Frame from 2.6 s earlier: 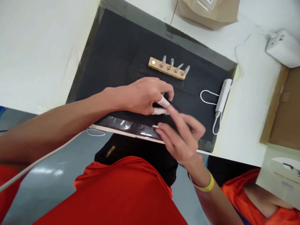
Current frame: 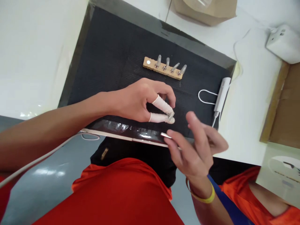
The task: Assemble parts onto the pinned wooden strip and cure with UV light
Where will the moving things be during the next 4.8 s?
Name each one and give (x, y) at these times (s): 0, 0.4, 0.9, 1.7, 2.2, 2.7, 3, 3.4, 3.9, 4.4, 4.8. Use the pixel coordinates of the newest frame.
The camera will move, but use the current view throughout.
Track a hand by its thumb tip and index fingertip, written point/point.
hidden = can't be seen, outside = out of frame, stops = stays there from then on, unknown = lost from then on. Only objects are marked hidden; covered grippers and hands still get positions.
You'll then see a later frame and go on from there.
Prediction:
translucent gray nail tip: (171, 116) (170, 115) (170, 113) (168, 111) (168, 109) (139, 58) (146, 57) stops
small white nail file: (166, 136) (163, 131) (163, 133) (156, 133) (148, 140) (152, 139) (151, 145) (154, 144) (170, 131) (140, 116) (101, 160)
left hand: (168, 116)/(172, 120) (168, 115)/(171, 119) (168, 115)/(170, 117) (166, 113)/(169, 115) (166, 111)/(168, 114) (142, 60)/(142, 59) (149, 61)/(147, 61) (150, 66)/(148, 62) (149, 74)/(152, 54) (149, 72)/(156, 50) (145, 73)/(156, 52)
right hand: (173, 130)/(173, 126) (170, 127)/(171, 123) (168, 129)/(168, 125) (164, 130)/(164, 125) (154, 140)/(153, 135) (157, 139)/(155, 138) (156, 143)/(155, 142) (161, 142)/(158, 142) (173, 129)/(172, 128) (143, 116)/(139, 115) (101, 160)/(100, 159)

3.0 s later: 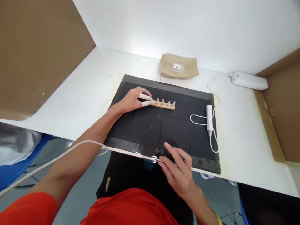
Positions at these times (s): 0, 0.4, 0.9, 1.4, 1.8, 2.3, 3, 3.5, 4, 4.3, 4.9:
small white nail file: (158, 161) (161, 159) (172, 146) (149, 135) (124, 166) (111, 178) (108, 176) stops
left hand: (153, 102)/(152, 101) (154, 104)/(153, 102) (154, 108)/(155, 98) (153, 107)/(156, 96) (151, 108)/(157, 97) (153, 107)/(156, 98) (153, 103)/(152, 99) (152, 106)/(153, 96) (148, 110)/(153, 99) (148, 107)/(150, 101) (144, 105)/(144, 103)
right hand: (163, 159)/(161, 157) (167, 158)/(164, 157) (174, 145)/(173, 144) (151, 135)/(148, 135) (124, 164)/(122, 167) (114, 178)/(113, 178) (111, 176)/(112, 175) stops

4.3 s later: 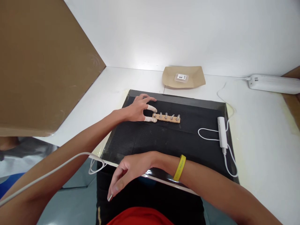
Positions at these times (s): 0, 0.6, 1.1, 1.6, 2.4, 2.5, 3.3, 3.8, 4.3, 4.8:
translucent gray nail tip: (154, 115) (152, 115) (149, 115) (149, 115) hidden hidden hidden hidden (147, 115) (149, 115)
left hand: (152, 120)/(154, 113) (148, 119)/(149, 116) (153, 111)/(150, 114) (148, 122)/(152, 112) (147, 116)/(152, 113) (146, 114)/(151, 112) (141, 110)/(149, 109) (148, 108)/(148, 108) (147, 116)/(146, 116) (147, 115)/(149, 114)

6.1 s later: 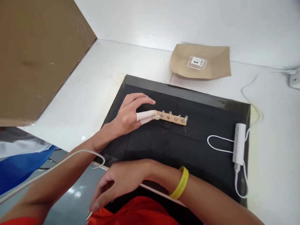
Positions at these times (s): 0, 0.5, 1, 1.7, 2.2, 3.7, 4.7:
translucent gray nail tip: (157, 114) (154, 113) (151, 114) (148, 115) (146, 130) (144, 133) (144, 132)
left hand: (154, 116)/(155, 108) (155, 121)/(155, 112) (152, 122)/(153, 107) (149, 119)/(146, 114) (145, 139)/(145, 133) (148, 135)/(141, 129) (145, 133)/(142, 131)
right hand: (90, 218)/(96, 211) outside/(98, 212) (91, 224)/(96, 212) (90, 219)/(96, 211) (90, 216)/(95, 210) (92, 219)/(97, 216) (92, 216)/(96, 211)

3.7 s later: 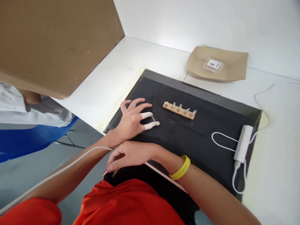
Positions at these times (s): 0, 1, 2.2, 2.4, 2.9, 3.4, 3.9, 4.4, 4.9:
translucent gray nail tip: (154, 119) (153, 119) (155, 119) (155, 119) (163, 103) (166, 102) stops
small white nail file: (105, 173) (105, 170) (108, 199) (108, 199) (106, 191) stops
left hand: (157, 122)/(151, 116) (155, 119)/(152, 118) (159, 119)/(153, 118) (158, 119)/(153, 117) (164, 107)/(162, 102) (166, 106)/(167, 100) (165, 111)/(168, 99) (166, 114)/(166, 103) (167, 112)/(166, 103)
right hand: (105, 173)/(108, 173) (105, 170)/(107, 170) (111, 202)/(114, 196) (109, 200)/(113, 196) (107, 192)/(112, 189) (106, 191)/(111, 189) (107, 192)/(113, 188) (106, 192)/(112, 188) (111, 196)/(113, 187)

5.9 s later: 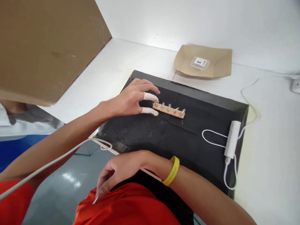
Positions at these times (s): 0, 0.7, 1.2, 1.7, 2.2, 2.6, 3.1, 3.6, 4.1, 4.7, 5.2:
translucent gray nail tip: (154, 105) (155, 104) (155, 105) (154, 105) (154, 106) (154, 106) (149, 103) (149, 103) (147, 103) stops
left hand: (155, 113)/(158, 102) (150, 106)/(158, 103) (151, 103)/(154, 103) (151, 103)/(157, 106) (152, 106)/(156, 108) (151, 106)/(153, 106) (152, 99)/(155, 99) (147, 106)/(154, 102) (146, 107)/(148, 102) (146, 109)/(146, 101) (146, 105)/(146, 99)

